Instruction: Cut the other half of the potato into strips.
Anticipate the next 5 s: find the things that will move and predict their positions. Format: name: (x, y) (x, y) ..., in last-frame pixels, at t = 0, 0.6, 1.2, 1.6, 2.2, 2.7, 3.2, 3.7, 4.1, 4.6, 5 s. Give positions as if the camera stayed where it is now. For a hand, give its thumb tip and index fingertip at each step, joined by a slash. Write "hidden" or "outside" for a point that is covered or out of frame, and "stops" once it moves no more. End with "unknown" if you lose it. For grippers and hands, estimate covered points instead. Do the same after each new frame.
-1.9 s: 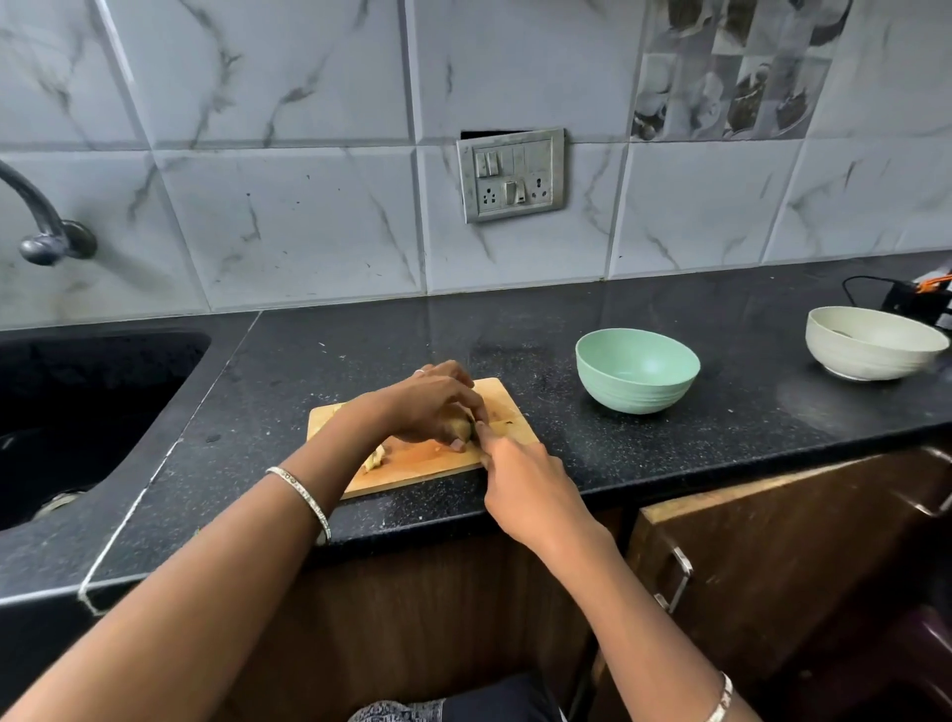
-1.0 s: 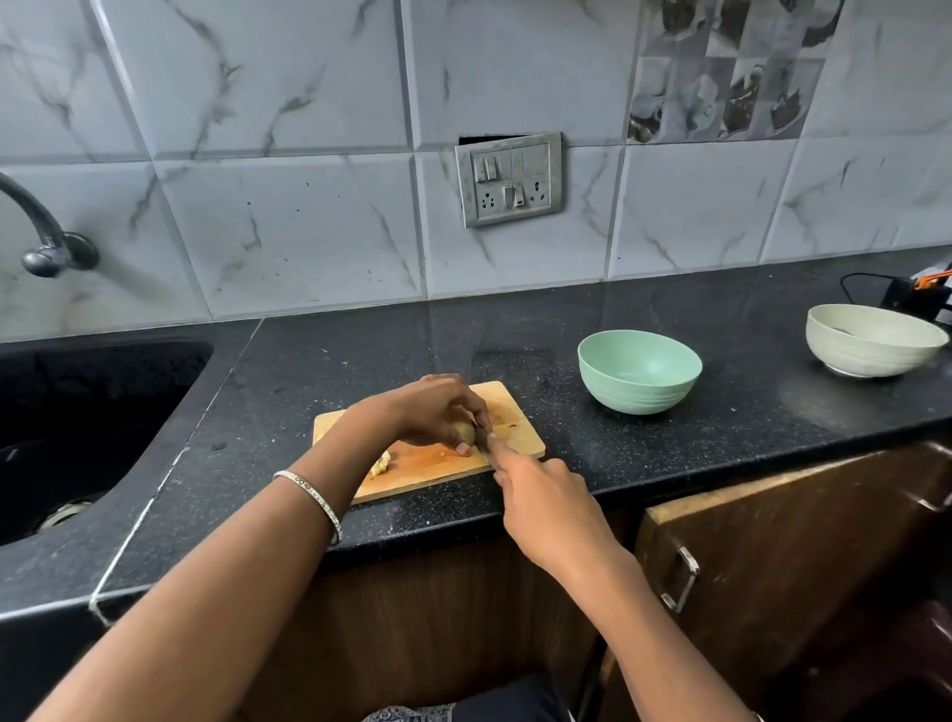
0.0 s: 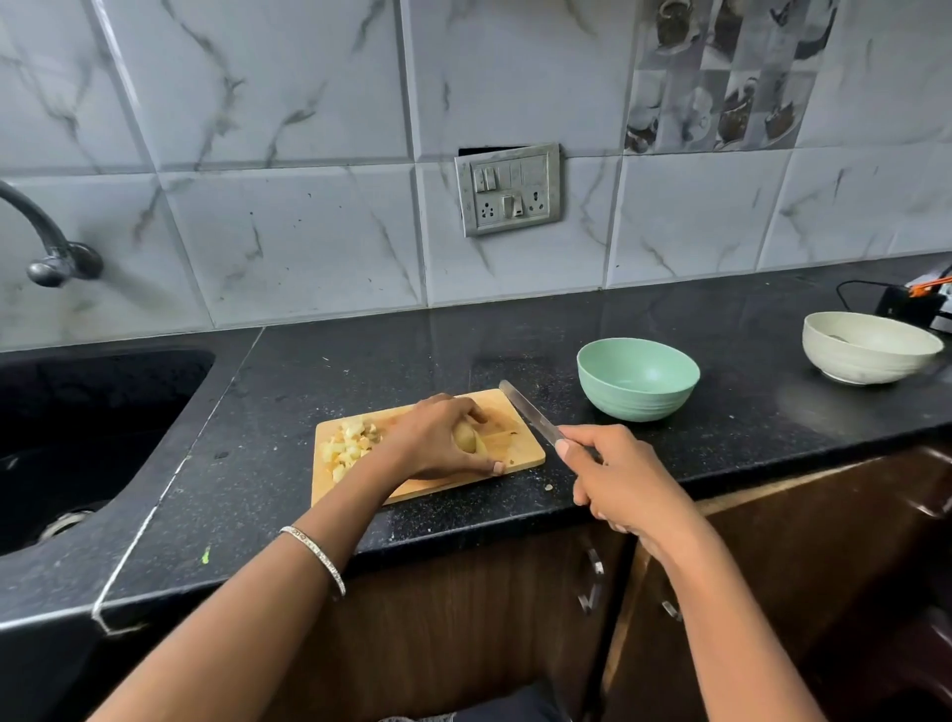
small kitchen knife with black handle: (544, 426) (507, 444) (476, 429) (465, 421) (454, 405) (452, 404) (462, 422) (465, 428) (469, 444) (463, 431) (464, 428)
left hand: (503, 465)/(485, 419) (484, 458)/(474, 417) (462, 452)/(459, 411) stops
right hand: (563, 436)/(544, 428) (525, 455)/(520, 433) (494, 447)/(482, 404) (484, 443)/(472, 401) (470, 437)/(464, 390) (473, 460)/(463, 393) (478, 442)/(482, 435) (485, 456)/(487, 450) (494, 473)/(490, 469) (486, 455)/(489, 452) (482, 452)/(484, 452)

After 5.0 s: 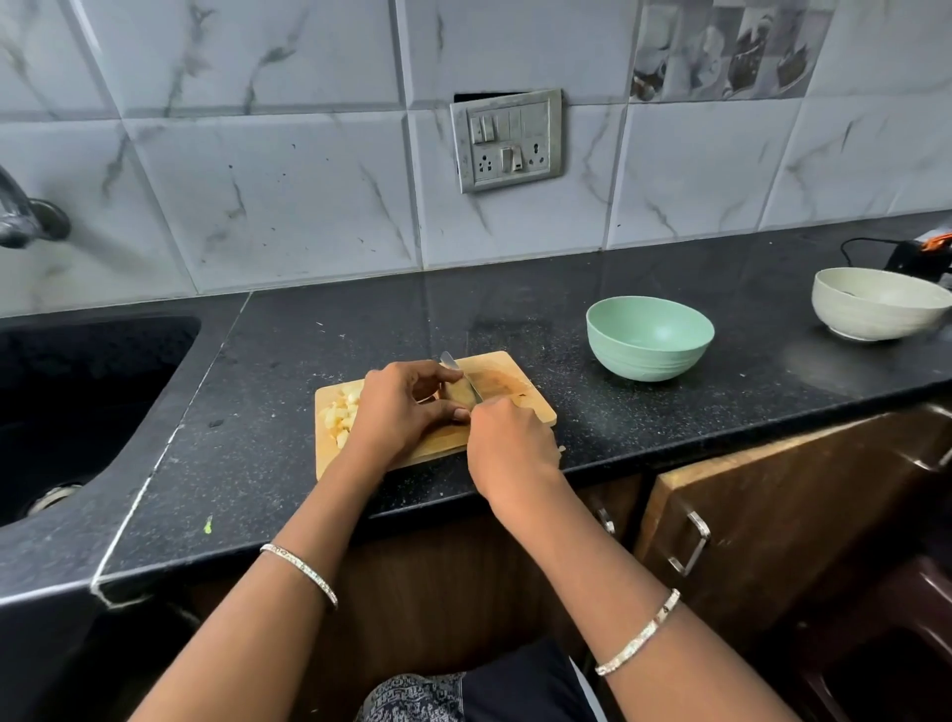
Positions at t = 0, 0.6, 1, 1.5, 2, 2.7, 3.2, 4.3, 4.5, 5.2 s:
small kitchen knife with black handle: (473, 390) (473, 391) (476, 399) (474, 396) (478, 410) (485, 417) (490, 425) (522, 380) (514, 376) (492, 380)
left hand: (469, 416)/(460, 376) (462, 411)/(460, 375) (459, 414)/(461, 381) (463, 409)/(461, 379) (451, 399)/(464, 372) (458, 414)/(492, 404) (461, 419)/(495, 407) (492, 412)/(476, 376) (492, 412)/(475, 372) (470, 417)/(454, 371)
right hand: (493, 414)/(493, 415) (488, 413)/(495, 412) (503, 435)/(506, 420) (496, 421)/(499, 415) (505, 442)/(504, 432) (499, 425)/(505, 421) (504, 429)/(514, 429) (540, 395)/(544, 430) (535, 396)/(543, 419) (501, 399)/(499, 354)

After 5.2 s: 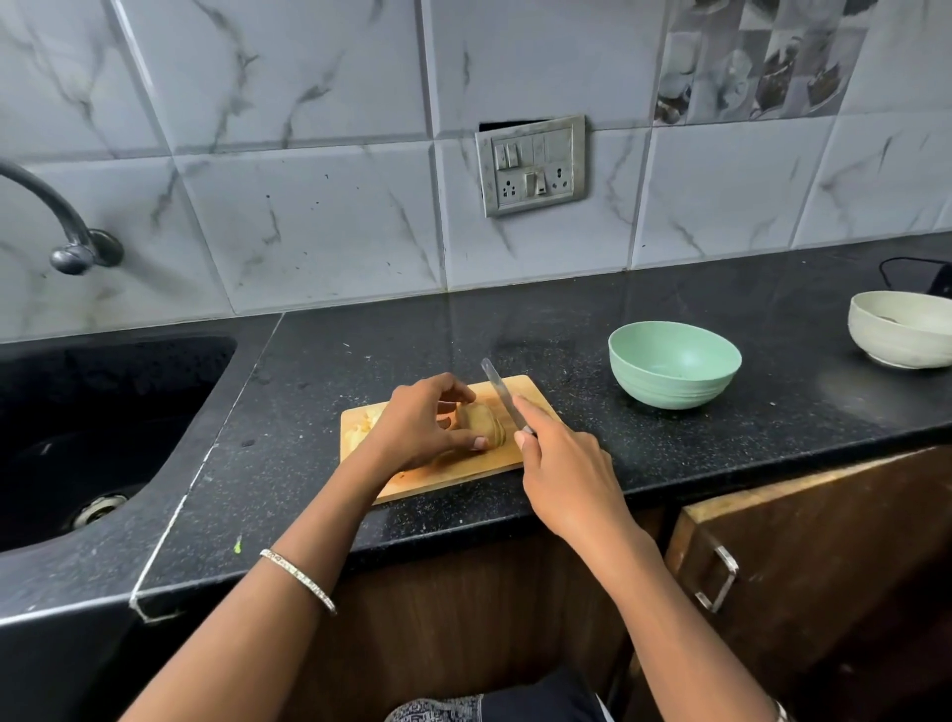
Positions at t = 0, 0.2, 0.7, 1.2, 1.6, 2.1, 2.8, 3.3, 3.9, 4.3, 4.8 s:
small kitchen knife with black handle: (512, 408) (495, 413) (484, 408) (477, 401) (474, 401) (477, 411) (490, 433) (495, 440) (480, 420) (469, 408) (467, 408)
left hand: (490, 443)/(474, 396) (489, 444)/(472, 399) (485, 441)/(472, 402) (480, 442)/(471, 402) (478, 441)/(473, 405) (474, 439)/(471, 403) (478, 443)/(473, 403) (483, 443)/(474, 403) (480, 442)/(464, 413) (470, 435)/(463, 415) (467, 437)/(469, 415)
right hand: (521, 427)/(519, 381) (506, 438)/(505, 388) (507, 448)/(495, 389) (505, 453)/(488, 387) (507, 448)/(486, 384) (505, 452)/(485, 390) (505, 475)/(491, 409) (519, 505)/(502, 427) (505, 460)/(490, 393) (501, 462)/(482, 389) (500, 461)/(478, 392)

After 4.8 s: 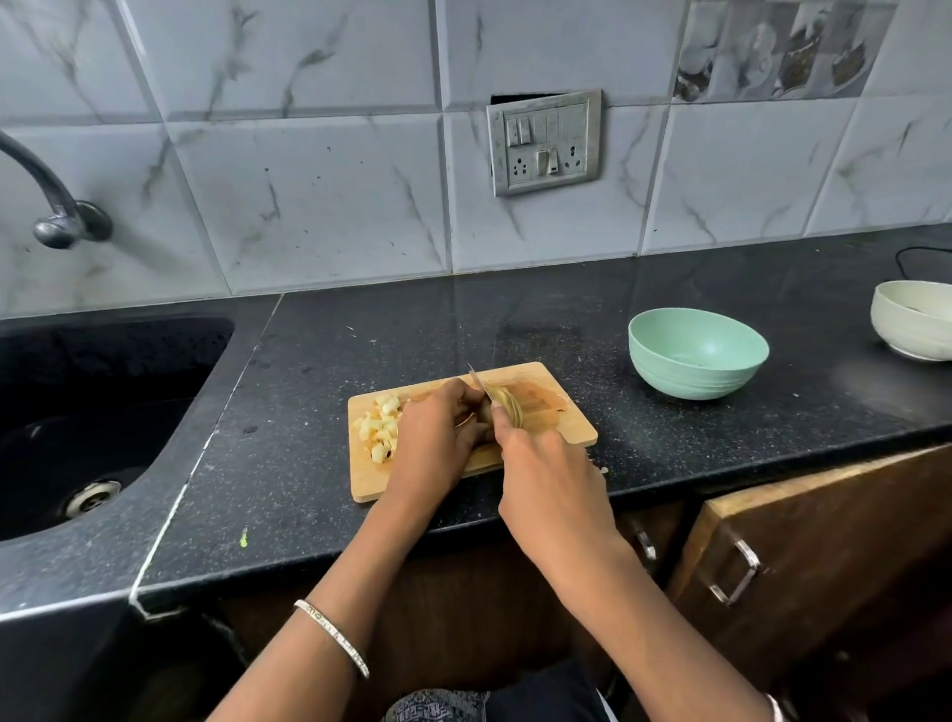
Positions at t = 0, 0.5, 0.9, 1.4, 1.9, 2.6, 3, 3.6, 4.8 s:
small kitchen knife with black handle: (486, 396) (489, 402) (488, 403) (501, 426) (516, 433) (531, 413) (519, 406) (531, 398) (559, 389)
left hand: (482, 426)/(485, 404) (477, 427)/(482, 404) (475, 425)/(481, 401) (484, 423)/(480, 399) (485, 423)/(477, 397) (469, 416)/(473, 378) (467, 419)/(494, 369) (475, 412)/(520, 391) (486, 442)/(504, 380)
right hand: (521, 453)/(498, 380) (522, 462)/(499, 388) (517, 460)/(497, 385) (525, 487)/(507, 408) (545, 487)/(532, 410) (547, 444)/(543, 394) (513, 433)/(524, 385) (506, 431)/(540, 379) (551, 411)/(564, 372)

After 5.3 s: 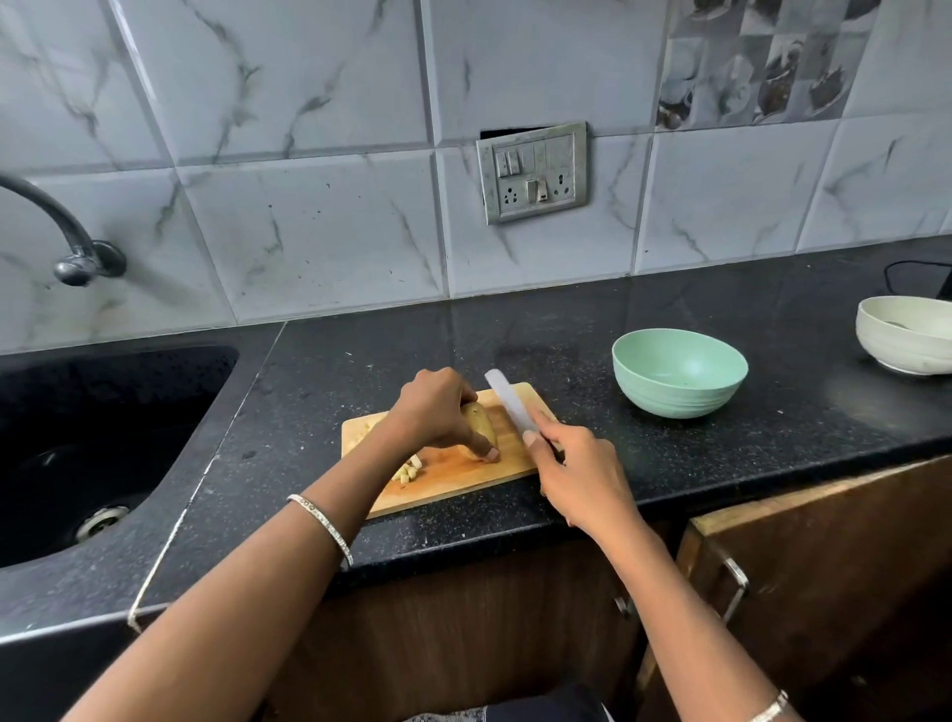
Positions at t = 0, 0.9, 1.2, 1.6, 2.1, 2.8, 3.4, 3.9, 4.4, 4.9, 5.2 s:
small kitchen knife with black handle: (522, 418) (490, 414) (484, 410) (486, 415) (489, 425) (496, 441) (559, 441) (536, 448) (523, 437) (522, 418) (513, 435)
left hand: (502, 454)/(471, 407) (495, 442)/(478, 399) (491, 443)/(478, 401) (491, 443)/(479, 403) (494, 432)/(478, 408) (496, 446)/(473, 405) (456, 446)/(507, 410) (492, 435)/(485, 409) (481, 437)/(495, 388) (481, 431)/(490, 394) (479, 428)/(482, 389)
right hand: (529, 428)/(529, 400) (503, 435)/(503, 396) (497, 439)/(494, 389) (512, 460)/(499, 391) (512, 469)/(497, 398) (505, 465)/(502, 421) (579, 462)/(569, 422) (554, 467)/(548, 431) (536, 456)/(533, 420) (538, 440)/(537, 404) (524, 458)/(524, 423)

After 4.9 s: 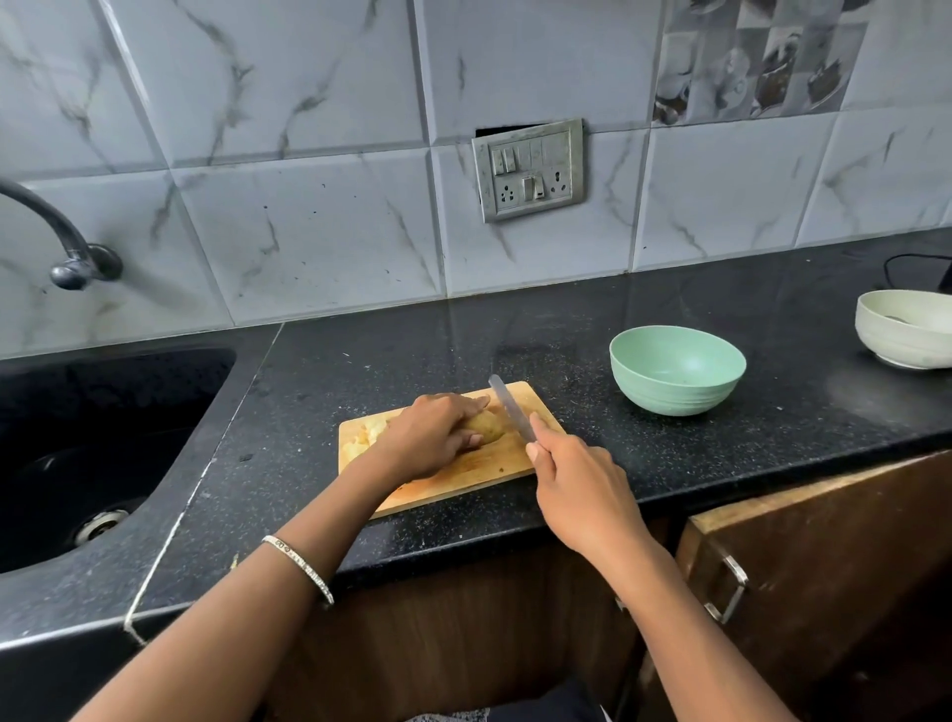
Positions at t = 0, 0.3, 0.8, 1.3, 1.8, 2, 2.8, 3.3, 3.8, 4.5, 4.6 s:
small kitchen knife with black handle: (519, 418) (510, 435) (507, 425) (495, 415) (498, 426) (499, 421) (502, 425) (504, 430) (511, 437) (524, 446) (536, 451)
left hand: (479, 431)/(487, 394) (476, 428)/(479, 389) (488, 433)/(486, 407) (487, 435)/(483, 412) (487, 434)/(481, 411) (487, 436)/(482, 414) (486, 434)/(482, 409) (487, 438)/(490, 389) (488, 434)/(525, 418) (485, 437)/(511, 425) (486, 437)/(510, 422)
right hand: (535, 440)/(534, 404) (521, 458)/(521, 422) (524, 446)/(520, 405) (511, 450)/(508, 398) (517, 465)/(509, 410) (516, 447)/(512, 400) (518, 455)/(519, 407) (517, 451)/(513, 405) (522, 453)/(515, 409) (547, 470)/(532, 425) (560, 469)/(542, 429)

